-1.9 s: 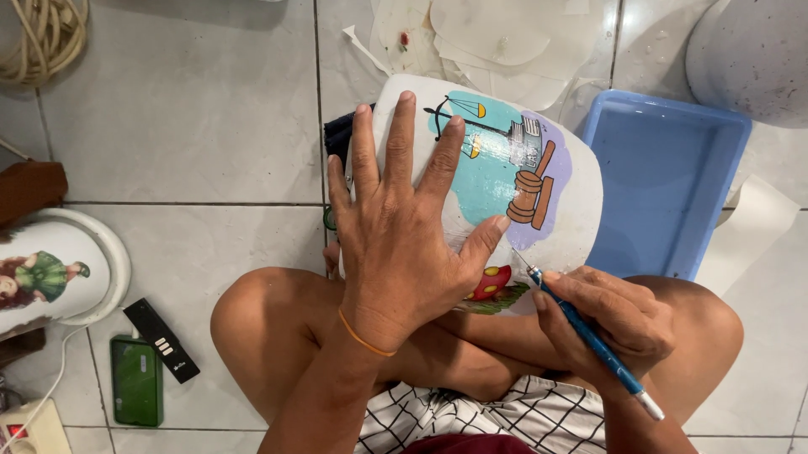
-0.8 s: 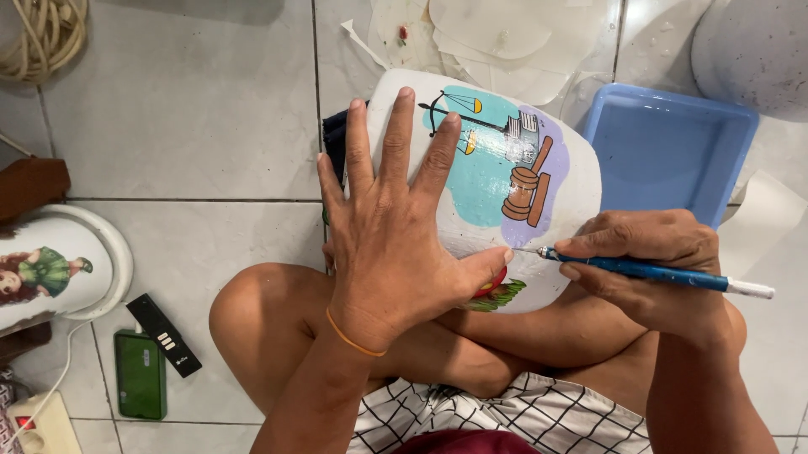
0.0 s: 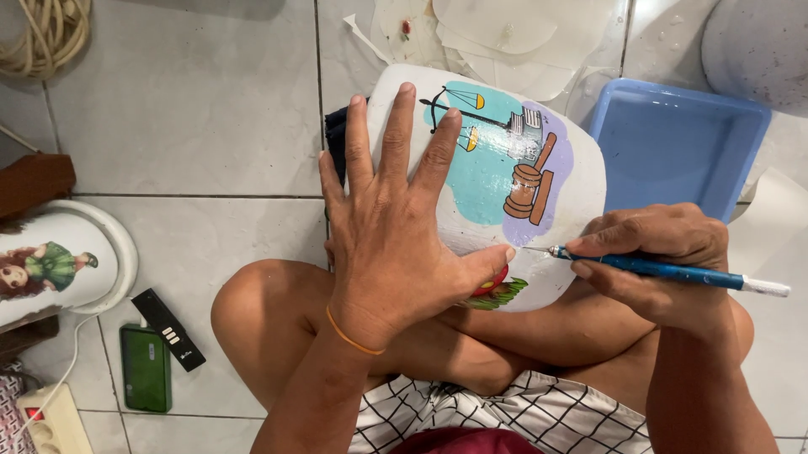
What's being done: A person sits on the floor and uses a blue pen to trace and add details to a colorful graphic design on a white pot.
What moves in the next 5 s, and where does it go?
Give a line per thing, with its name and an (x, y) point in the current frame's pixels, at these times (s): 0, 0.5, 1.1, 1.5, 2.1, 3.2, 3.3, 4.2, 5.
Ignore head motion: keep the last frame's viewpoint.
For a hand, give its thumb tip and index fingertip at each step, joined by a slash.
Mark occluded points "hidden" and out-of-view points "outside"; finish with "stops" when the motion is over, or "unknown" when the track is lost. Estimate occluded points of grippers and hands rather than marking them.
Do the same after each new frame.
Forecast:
white pot with gavel, scales and mushroom decals: (480, 187) (479, 189) (479, 190) (478, 190) (476, 191) (476, 202) stops
blue pen-style craft knife: (660, 270) (646, 294) (642, 298) (635, 299) (625, 304) (604, 305) (603, 306) (597, 303) (595, 302)
left hand: (505, 260)/(458, 112) (494, 236)/(456, 107) (490, 229)/(455, 105) (490, 226)/(455, 103) stops
right hand: (570, 264)/(577, 252) (562, 275)/(575, 256) (558, 277)/(568, 261) (553, 277)/(562, 262) (547, 278)/(558, 267) (538, 278)/(548, 260) (536, 280)/(546, 261) (534, 275)/(546, 254) (532, 275)/(544, 253)

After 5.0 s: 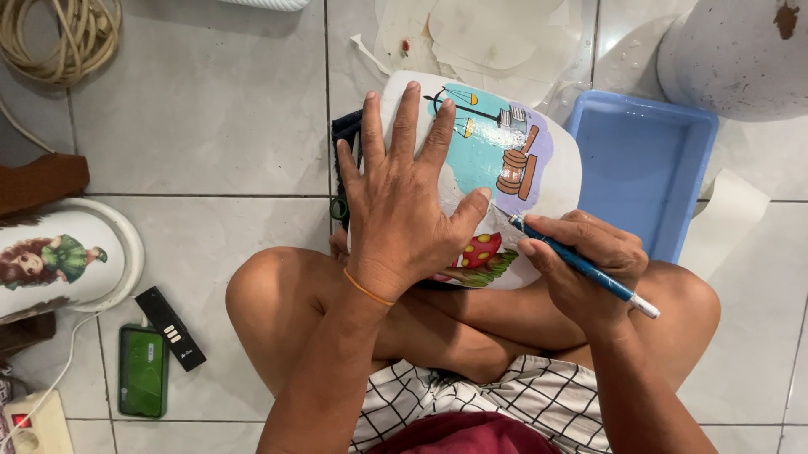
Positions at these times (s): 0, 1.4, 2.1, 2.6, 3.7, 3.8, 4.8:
white pot with gavel, scales and mushroom decals: (471, 179) (481, 186) (494, 213) (493, 205) (470, 189) stops
blue pen-style craft knife: (577, 261) (619, 81) (683, 267) (633, 284) (596, 244) (595, 243) (595, 251)
left hand: (485, 195)/(450, 102) (445, 264)/(448, 219) (514, 314)/(559, 308) (509, 154)/(510, 78) (494, 186)/(507, 92) stops
right hand: (522, 242)/(532, 222) (597, 41)/(550, 46) (693, 212)/(687, 147) (598, 243)/(604, 225) (541, 220)/(546, 211) stops

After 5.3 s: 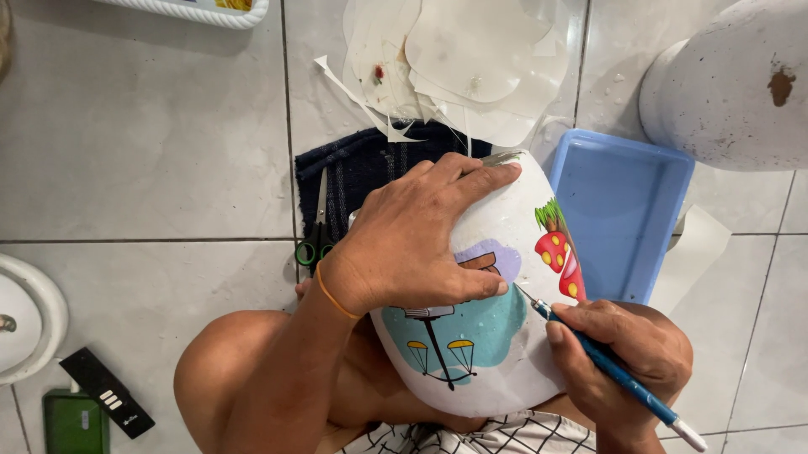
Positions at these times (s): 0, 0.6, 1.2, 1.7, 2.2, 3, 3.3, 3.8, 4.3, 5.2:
blue pen-style craft knife: (611, 368) (611, 366) (606, 368) (605, 371) (606, 373) (605, 385) (594, 398) (583, 407) (551, 421) (599, 386)
left hand: (498, 283)/(515, 171) (513, 276)/(515, 171) (511, 276)/(514, 172) (509, 275)/(515, 172) (510, 277)/(515, 171) (510, 277)/(515, 171) (510, 277)/(514, 172) (508, 274)/(514, 170) (511, 276)/(514, 169) (509, 236)/(516, 168)
right hand: (554, 319)/(560, 310) (553, 319)/(560, 310) (553, 322)/(561, 310) (555, 324)/(563, 314) (557, 327)/(566, 318) (560, 340)/(569, 329) (559, 343)/(567, 337) (553, 352)/(564, 347) (538, 362)/(545, 362) (557, 331)/(556, 324)

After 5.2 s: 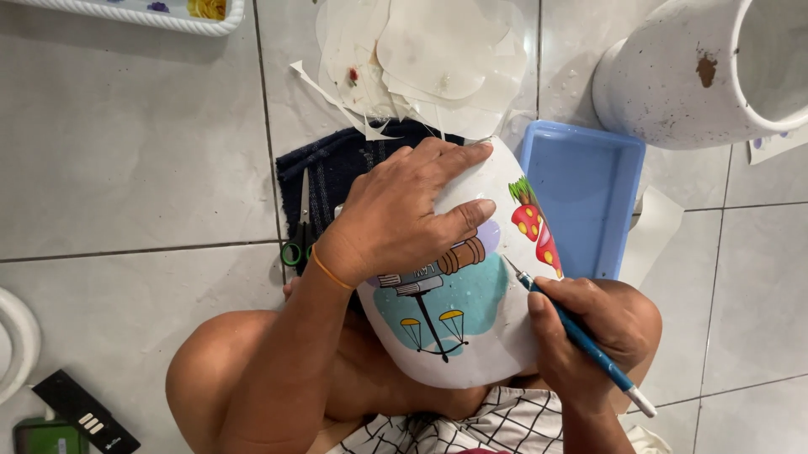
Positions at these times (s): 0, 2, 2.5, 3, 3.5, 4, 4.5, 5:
white pot with gavel, scales and mushroom decals: (454, 262) (452, 243) (433, 150) (518, 313) (492, 304) (495, 288) (512, 285) (509, 270)
blue pen-style craft knife: (578, 335) hidden hidden hidden (612, 311) (620, 315) (679, 375) (645, 355)
left hand: (487, 206)/(489, 148) (417, 237)/(381, 195) (397, 179)/(378, 176) (449, 336)/(402, 267) (554, 376)/(532, 307) (562, 367)/(529, 287) (561, 346)/(529, 265) (556, 331)/(530, 258)

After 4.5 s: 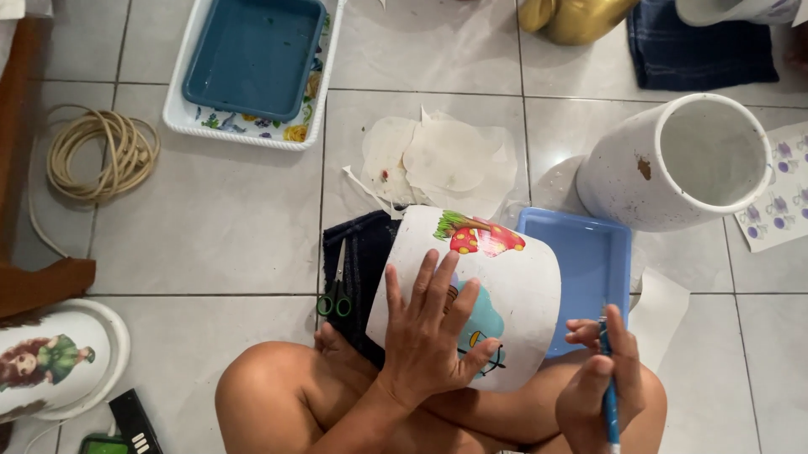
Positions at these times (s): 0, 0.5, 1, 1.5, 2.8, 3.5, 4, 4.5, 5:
blue pen-style craft knife: (609, 385) (583, 370) (569, 353) (557, 349) (558, 345) (556, 343) (555, 345) (551, 349) (542, 352)
left hand: (499, 342)/(478, 286) (499, 335)/(481, 283) (496, 340)/(477, 293) (495, 333)/(481, 291) (493, 323)/(483, 290) (491, 321)/(482, 291) stops
right hand: (607, 363)/(613, 313) (566, 341)/(564, 319) (526, 329)/(528, 318) (518, 328)/(521, 315) (517, 319)/(518, 309) (511, 318)/(515, 310) (511, 317)/(514, 310) (513, 324)/(516, 311) (504, 323)/(512, 309)

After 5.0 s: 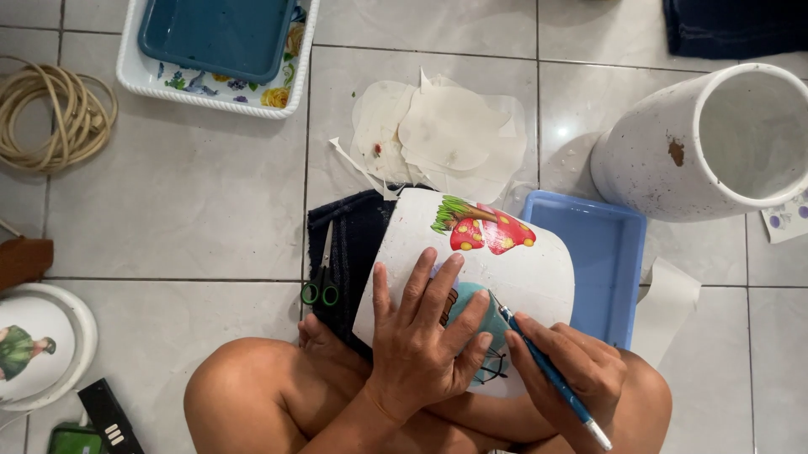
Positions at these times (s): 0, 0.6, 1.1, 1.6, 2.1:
blue pen-style craft knife: (550, 372) (550, 375) (549, 379) (546, 383) (533, 392)
right hand: (508, 334)/(519, 320) (509, 335)/(520, 323) (510, 340)/(521, 330) (511, 344)/(522, 334) (507, 345)/(517, 343)

